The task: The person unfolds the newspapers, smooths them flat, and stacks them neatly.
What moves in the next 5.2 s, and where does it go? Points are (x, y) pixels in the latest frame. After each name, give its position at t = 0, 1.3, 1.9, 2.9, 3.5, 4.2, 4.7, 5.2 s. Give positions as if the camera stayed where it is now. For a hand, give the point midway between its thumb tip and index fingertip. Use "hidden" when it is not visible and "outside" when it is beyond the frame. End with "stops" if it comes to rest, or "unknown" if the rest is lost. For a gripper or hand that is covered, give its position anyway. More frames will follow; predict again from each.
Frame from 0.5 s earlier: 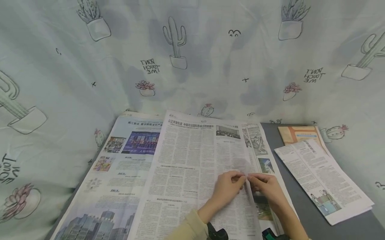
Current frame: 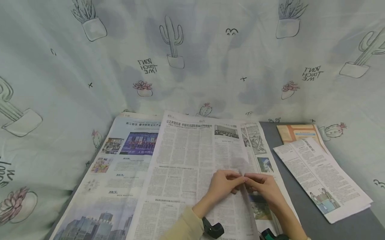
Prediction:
large newspaper with red masthead and yellow photo: (196, 177) (195, 177) (195, 179) (194, 179) (194, 178) (197, 177) (210, 180) (206, 177)
left hand: (245, 179) (242, 182) (242, 184) (240, 179) (240, 181) (236, 173) (217, 160) (147, 157)
right hand: (243, 178) (244, 179) (244, 181) (246, 179) (246, 180) (251, 177) (260, 175) (270, 173)

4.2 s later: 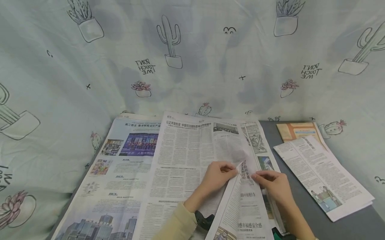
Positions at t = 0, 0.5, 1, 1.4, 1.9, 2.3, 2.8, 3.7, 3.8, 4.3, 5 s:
large newspaper with red masthead and yellow photo: (197, 177) (210, 180) (206, 177) (185, 179) (183, 179) (191, 180) (194, 180) (190, 181) stops
left hand: (237, 173) (217, 160) (147, 157) (112, 159) (95, 156) (97, 158) (98, 164) (93, 167) (93, 167) (92, 164) (159, 172)
right hand: (252, 176) (261, 174) (270, 172) (278, 173) (287, 174) (300, 176) (305, 178) (296, 185) (295, 185) (292, 187) (298, 181)

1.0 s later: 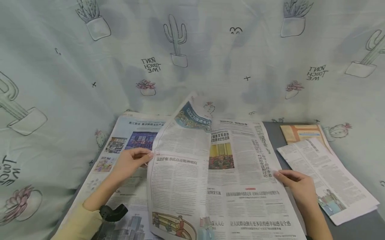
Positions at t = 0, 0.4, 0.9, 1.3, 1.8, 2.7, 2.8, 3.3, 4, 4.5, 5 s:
large newspaper with red masthead and yellow photo: (209, 177) (189, 179) (187, 178) (194, 179) (198, 179) (193, 180) stops
left hand: (151, 156) (116, 157) (100, 153) (101, 155) (102, 162) (97, 165) (97, 164) (96, 162) (163, 171) (173, 173) (170, 174)
right hand: (274, 173) (281, 175) (291, 176) (304, 179) (309, 180) (300, 187) (299, 188) (295, 189) (301, 183) (312, 180) (312, 180)

